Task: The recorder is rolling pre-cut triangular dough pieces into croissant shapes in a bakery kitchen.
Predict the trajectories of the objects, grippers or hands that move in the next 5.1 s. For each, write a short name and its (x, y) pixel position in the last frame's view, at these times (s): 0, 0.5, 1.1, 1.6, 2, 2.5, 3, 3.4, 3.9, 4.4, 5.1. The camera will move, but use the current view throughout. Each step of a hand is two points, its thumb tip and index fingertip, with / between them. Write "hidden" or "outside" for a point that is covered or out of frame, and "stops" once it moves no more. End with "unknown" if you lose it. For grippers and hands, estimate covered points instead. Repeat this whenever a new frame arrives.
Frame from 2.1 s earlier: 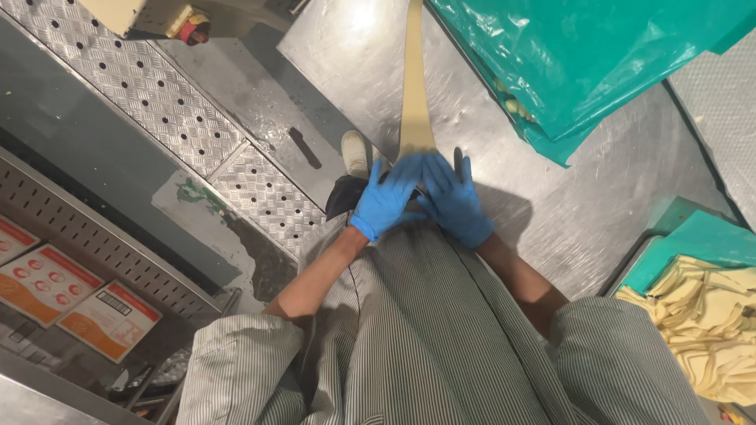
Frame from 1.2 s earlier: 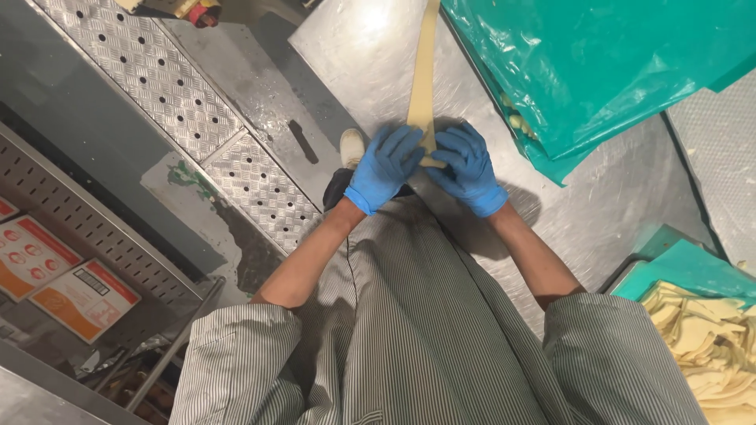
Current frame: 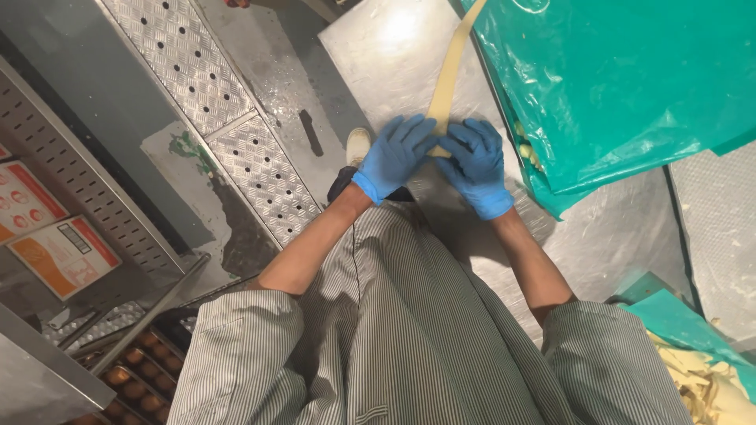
triangular croissant dough piece: (442, 109) (432, 104) (387, 166) (386, 178) (386, 174) (385, 168) (377, 162) (388, 162) (384, 154) (381, 157) (401, 159)
left hand: (425, 158)/(434, 135) (430, 149)/(440, 132) (371, 182)/(393, 154) (368, 190)/(395, 163) (361, 182)/(391, 155) (356, 182)/(392, 149) (357, 178)/(391, 144) (356, 176)/(386, 139) (363, 173)/(389, 139) (360, 178)/(392, 144) (377, 175)/(397, 137)
right hand: (438, 162)/(441, 141) (423, 162)/(456, 114) (387, 184)/(399, 166) (396, 196)/(421, 192) (394, 191)/(419, 180) (402, 184)/(425, 171) (397, 184)/(424, 169) (402, 181)/(426, 167) (402, 183)/(423, 166) (399, 178)/(421, 165) (417, 167)/(433, 160)

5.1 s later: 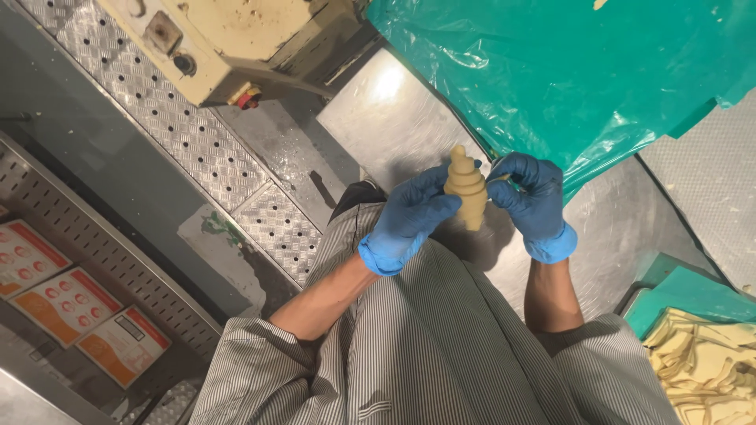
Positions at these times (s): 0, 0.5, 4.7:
triangular croissant dough piece: (467, 187) (507, 139) hidden
left hand: (450, 204)/(458, 169) (495, 154)/(505, 119) (403, 268)/(408, 251)
right hand: (485, 190)/(494, 183) (533, 130)/(548, 98) unknown

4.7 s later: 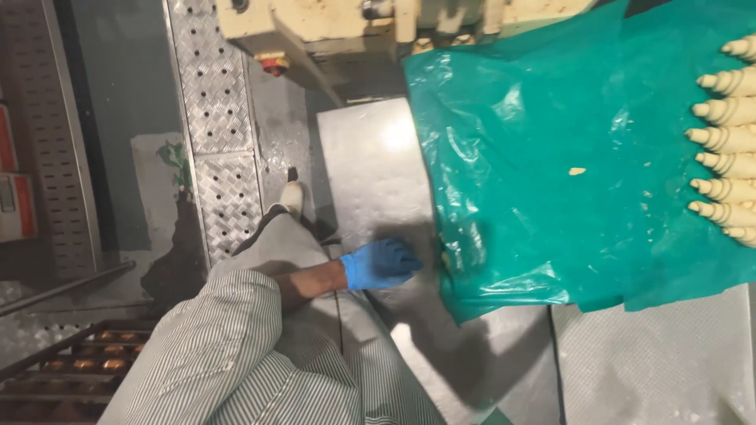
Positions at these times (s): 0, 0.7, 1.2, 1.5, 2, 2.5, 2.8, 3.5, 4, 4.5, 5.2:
triangular croissant dough piece: hidden (410, 172) (394, 187) (399, 190) (395, 217) (433, 304) (470, 310) (496, 313) (523, 317) (513, 305) (494, 315)
left hand: (405, 280)/(417, 268) (359, 201)/(400, 201) (380, 209)/(401, 199) (380, 216)/(400, 206) (369, 243)/(382, 244) (399, 314)/(409, 311) (415, 302)/(420, 302) (422, 336)/(460, 317) (425, 337)/(461, 315) (424, 332)/(461, 318) (407, 324)/(448, 315)

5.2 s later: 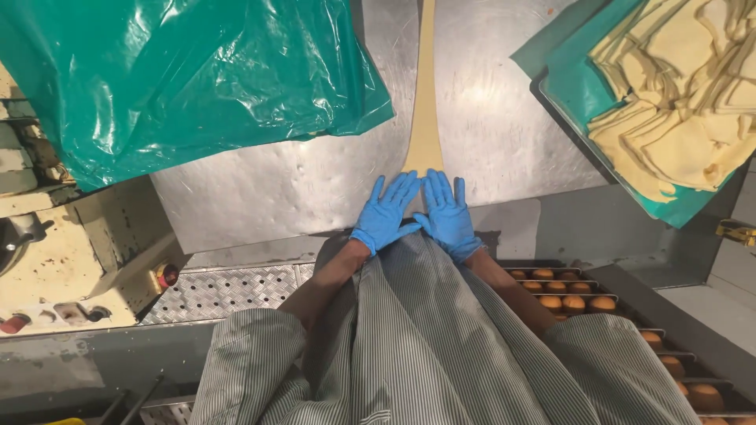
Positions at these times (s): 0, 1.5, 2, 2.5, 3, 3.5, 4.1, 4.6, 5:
triangular croissant dough piece: (424, 124) (413, 105) (408, 103) (407, 98) (404, 100) (383, 128) (347, 186) (343, 200) (341, 197)
left hand: (422, 226)/(416, 179) (418, 191)/(414, 145) (401, 160)/(407, 137) (403, 153)/(407, 128) (401, 145)/(410, 116) (374, 141)/(375, 121) (341, 203)/(345, 169) (330, 214)/(336, 177) (328, 211)/(341, 178)
right hand: (414, 214)/(428, 178) (418, 169)/(419, 149) (413, 163)/(413, 148) (410, 152)/(412, 135) (407, 148)/(411, 125) (387, 149)/(377, 113) (361, 193)/(374, 182) (355, 208)/(371, 194) (352, 206)/(368, 193)

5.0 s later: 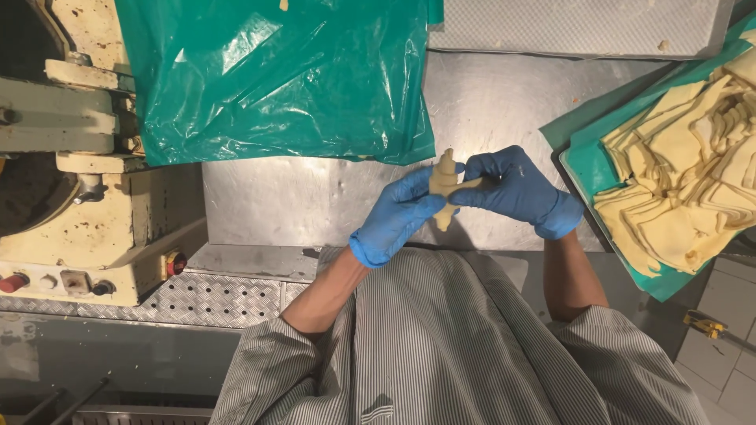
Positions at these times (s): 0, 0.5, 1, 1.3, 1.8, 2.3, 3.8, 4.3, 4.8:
triangular croissant dough piece: (445, 188) (449, 189) (450, 186) (452, 184) (453, 185) (453, 185) (387, 47) hidden hidden
left hand: (434, 199)/(446, 171) (435, 199)/(445, 172) (433, 194)/(447, 168) (434, 196)/(449, 169) (442, 199)/(453, 169) (445, 200)/(459, 168) (385, 54)/(372, 21) outside outside
right hand: (458, 198)/(471, 189) (465, 195)/(478, 187) (469, 197)/(480, 186) (471, 195)/(481, 185) (468, 194)/(481, 185) (470, 185)/(483, 178) (523, 115)/(568, 70) (602, 112)/(653, 92) (632, 135)/(653, 123)

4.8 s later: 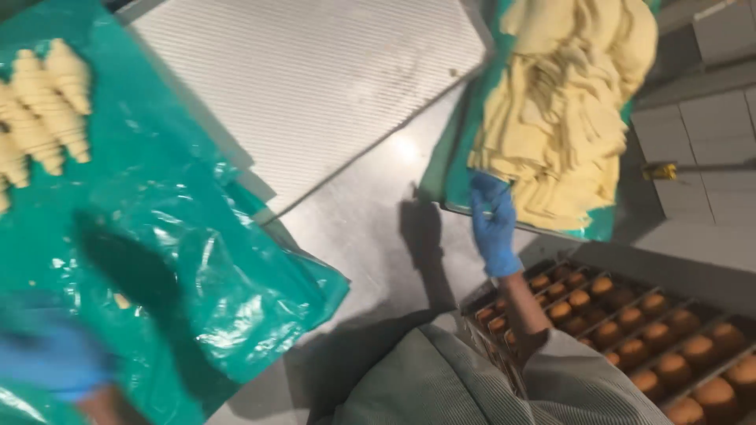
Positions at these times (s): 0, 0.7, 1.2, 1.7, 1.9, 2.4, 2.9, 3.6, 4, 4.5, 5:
triangular croissant dough piece: hidden outside outside outside outside (408, 215) (398, 281) (402, 292) (393, 282) (390, 279) (382, 256)
left hand: (106, 305)/(54, 316) (400, 294)/(385, 266) (315, 297)/(276, 314) (321, 302)/(306, 300) (348, 296)/(346, 292) (418, 317)/(420, 295) (391, 298)/(390, 282) (410, 333)/(388, 327) (444, 325)/(408, 297) stops
right hand: (471, 195)/(478, 180) (526, 34)/outside outside outside unknown

